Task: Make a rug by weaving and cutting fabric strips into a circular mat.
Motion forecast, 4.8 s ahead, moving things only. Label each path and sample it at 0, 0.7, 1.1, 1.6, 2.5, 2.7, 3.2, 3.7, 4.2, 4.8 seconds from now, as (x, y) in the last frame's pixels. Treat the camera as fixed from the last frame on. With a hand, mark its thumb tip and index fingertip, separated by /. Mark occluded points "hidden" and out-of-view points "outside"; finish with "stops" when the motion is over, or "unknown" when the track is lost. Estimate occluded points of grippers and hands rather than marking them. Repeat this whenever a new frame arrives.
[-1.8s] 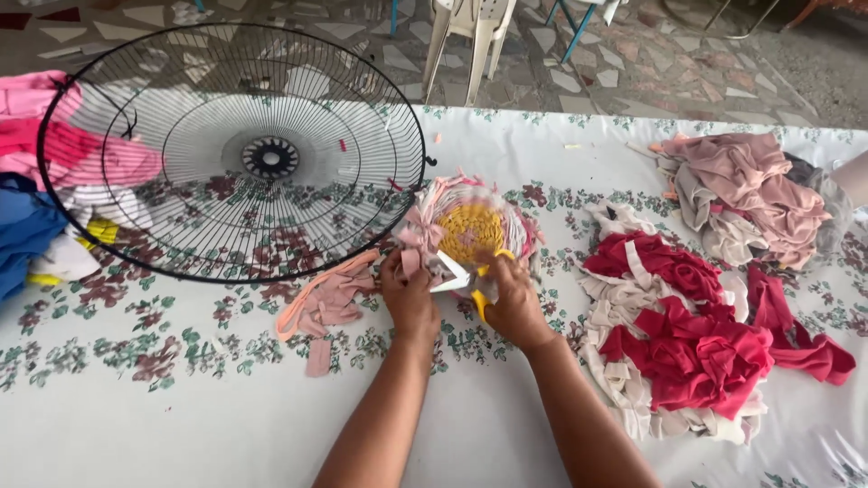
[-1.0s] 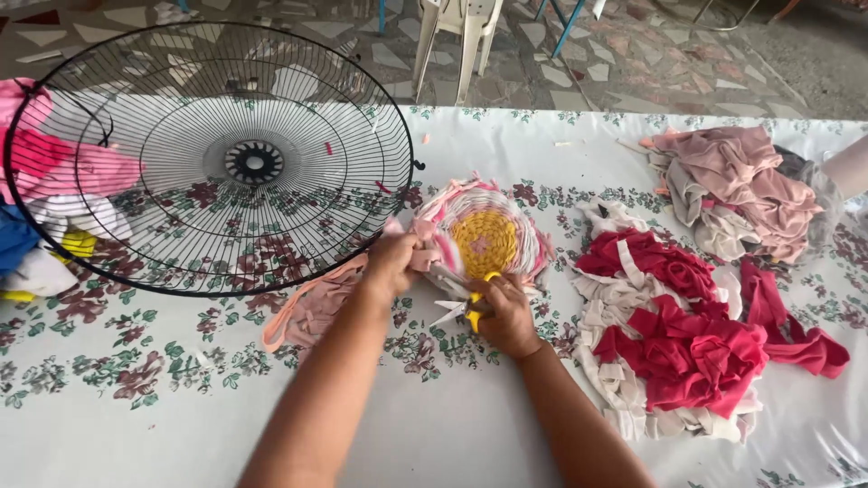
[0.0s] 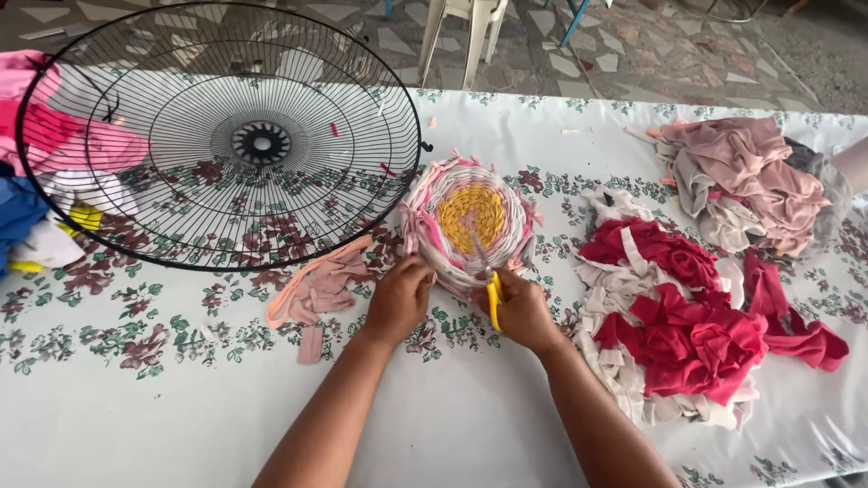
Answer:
round woven fabric mat with yellow center: (471, 222) (455, 234) stops
yellow-handled scissors: (490, 278) (456, 302) (453, 313) (442, 314) (421, 300) (422, 298) (422, 300) (422, 304) (431, 313) (412, 298)
left hand: (425, 278)/(435, 281) (379, 316)/(388, 304) (375, 306)/(382, 304) (375, 302)/(380, 301) (381, 306)/(384, 322) (374, 304)/(378, 323) (381, 313)/(386, 324) (378, 312)/(385, 325) (372, 312)/(379, 322) (372, 307)/(379, 318)
right hand: (477, 300)/(479, 279) (431, 321)/(427, 285) (450, 331)/(463, 339) (435, 330)/(451, 347) (415, 306)/(432, 332) (417, 300)/(431, 333) (417, 306)/(433, 334) (413, 310)/(432, 340) (421, 315)/(435, 351) (402, 303)/(419, 333)

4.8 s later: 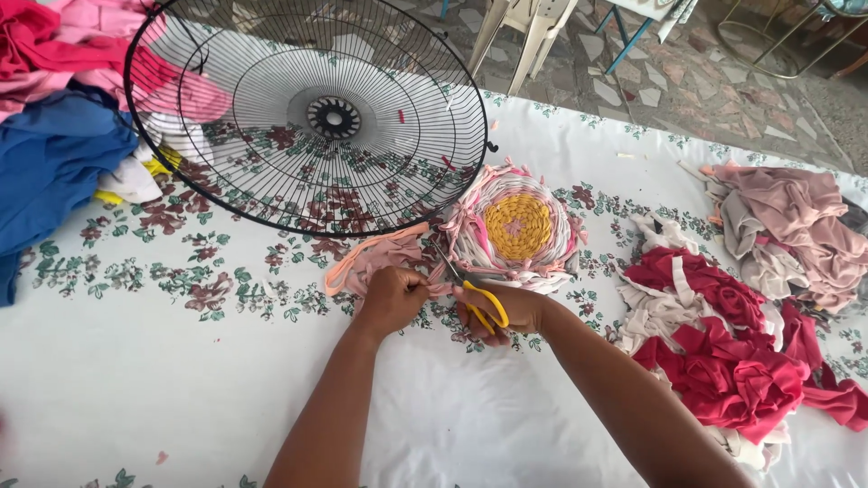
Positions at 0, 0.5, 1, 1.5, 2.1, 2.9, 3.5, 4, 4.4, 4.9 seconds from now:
yellow-handled scissors: (465, 286) (463, 290) (456, 297) (468, 292) (516, 288) (475, 289) (465, 286) (469, 288) (477, 282) (476, 274)
left hand: (422, 289)/(427, 300) (420, 291)/(426, 310) (415, 297)/(414, 317) (418, 247)/(422, 244) (457, 250)/(456, 240) (420, 260)/(414, 256) (428, 281)/(432, 278) (418, 284)/(425, 287) (457, 223)/(458, 226) (422, 232)/(422, 230)
right hand: (456, 289)/(466, 321) (451, 296)/(467, 325) (447, 313)/(467, 332) (471, 296)/(463, 266) (521, 261)/(495, 262) (469, 292)/(476, 309) (459, 298)/(470, 315) (462, 301)/(473, 320) (465, 292)/(475, 317) (473, 274)/(470, 294)

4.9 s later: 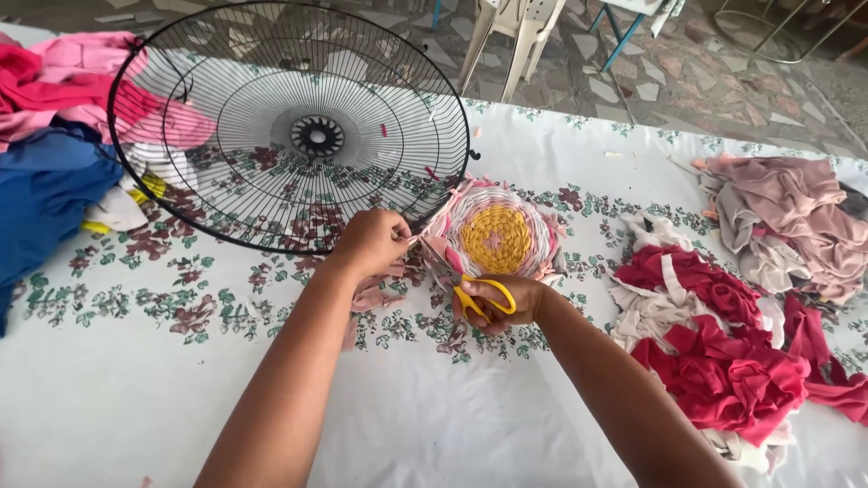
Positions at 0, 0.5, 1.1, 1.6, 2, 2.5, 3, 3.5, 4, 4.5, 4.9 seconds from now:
yellow-handled scissors: (462, 282) (453, 281) (452, 288) (450, 296) (464, 290) (459, 276) (457, 278) (457, 279) (450, 282) (449, 292) (441, 323)
left hand: (407, 243)/(408, 240) (417, 272)/(421, 266) (409, 279)/(418, 276) (397, 249)/(398, 252) (427, 222)/(433, 229) (411, 239)/(411, 240) (415, 258)/(411, 244) (425, 266)/(419, 269) (415, 275)/(418, 265) (419, 282)/(421, 280) (372, 290)/(377, 290)
right hand: (459, 283)/(458, 303) (442, 287)/(444, 307) (445, 297)/(447, 314) (442, 313)/(447, 328) (453, 293)/(460, 316) (462, 268)/(456, 303) (449, 276)/(446, 299) (450, 270)/(457, 302) (440, 289)/(439, 304) (439, 310)/(442, 323) (440, 364)/(451, 319)

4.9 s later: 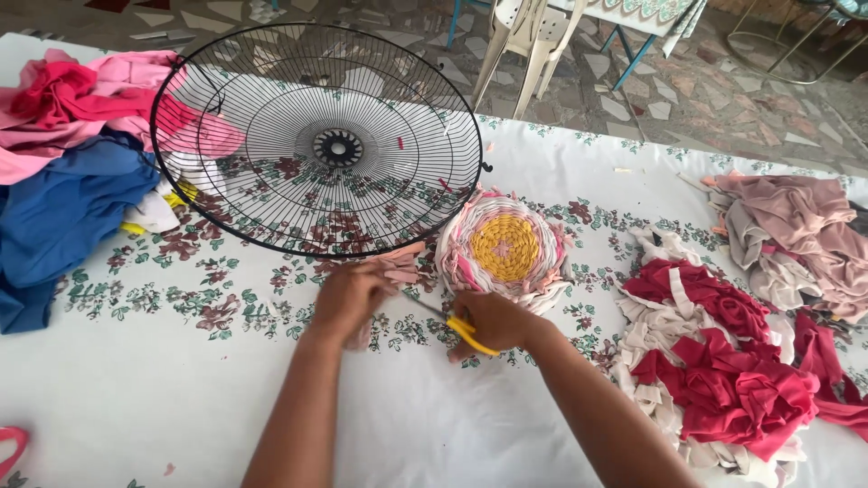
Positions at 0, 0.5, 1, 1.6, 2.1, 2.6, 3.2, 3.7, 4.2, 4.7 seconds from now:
round woven fabric mat with yellow center: (503, 247) (512, 244) (560, 236) (511, 259) (520, 259) (522, 259) (527, 253) (530, 254) (525, 253) (522, 250)
yellow-handled scissors: (452, 323) (449, 354) stops
left hand: (385, 290)/(391, 291) (458, 277)/(481, 258) (516, 228)/(510, 204) (512, 288)/(497, 237) (533, 293)/(504, 236) (539, 297)/(521, 249) (570, 305)/(558, 263) (562, 341)/(571, 298) (518, 255)/(486, 212) (514, 241)/(482, 206)
right hand: (451, 361)/(462, 319) (485, 336)/(471, 312) (580, 254)/(592, 212) (510, 269)/(524, 232) (570, 245)/(567, 246) (557, 232)/(574, 217) (578, 223)/(597, 213) (586, 224)/(595, 236) (513, 227)/(527, 201) (520, 261)/(531, 222)

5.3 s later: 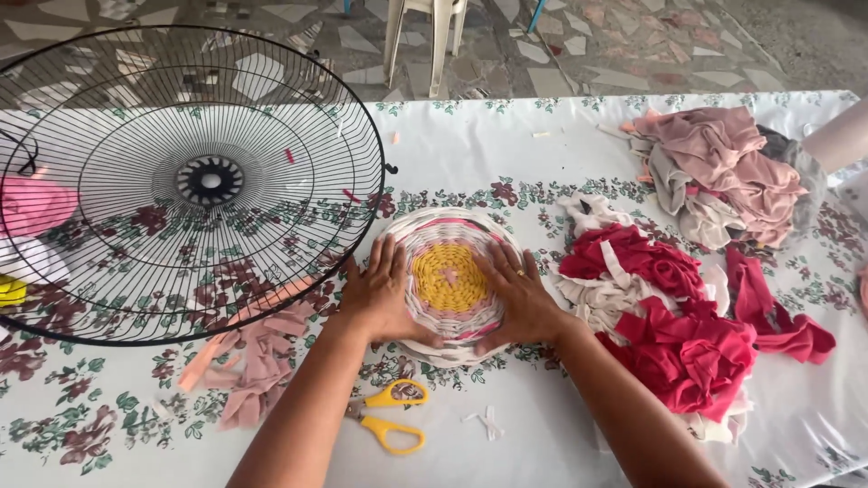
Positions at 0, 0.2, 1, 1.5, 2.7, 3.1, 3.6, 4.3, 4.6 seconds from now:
left hand: (442, 340)/(401, 245) (436, 351)/(395, 246) (410, 298)/(394, 278) (406, 288)/(404, 276) (369, 290)/(387, 280) (390, 263)/(381, 264) (398, 280)/(371, 252) (434, 274)/(394, 237) (416, 277)/(377, 245)
right hand: (473, 357)/(473, 252) (470, 326)/(489, 247) (510, 285)/(494, 283) (496, 297)/(493, 285) (485, 237)/(511, 225) (498, 258)/(506, 239) (439, 222)/(439, 206) (440, 201)/(444, 194) (478, 226)/(492, 208)

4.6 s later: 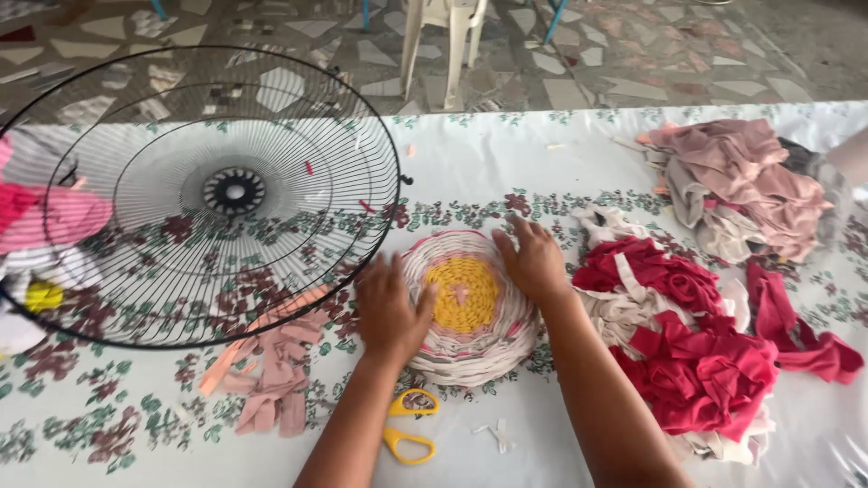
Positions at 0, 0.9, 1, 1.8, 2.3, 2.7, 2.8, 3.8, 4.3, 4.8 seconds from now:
round woven fabric mat with yellow center: (461, 302) (470, 288) (468, 288) (467, 288) (488, 246) (499, 223) (494, 217) (500, 183) (497, 177) (494, 174)
left hand: (434, 284)/(396, 253) (433, 344)/(414, 317) (426, 337)/(381, 309) (462, 362)/(396, 292) (447, 346)/(384, 291) (451, 349)/(393, 289) (449, 351)/(401, 291) (451, 351)/(412, 290) stops
right hand: (495, 236)/(509, 219) (536, 320)/(544, 291) (546, 311)/(572, 264) (502, 285)/(533, 261) (541, 230)/(563, 218) (464, 271)/(484, 235) (461, 269)/(471, 239) (463, 246)/(476, 207) (483, 223)/(485, 194) (502, 212)/(493, 209)

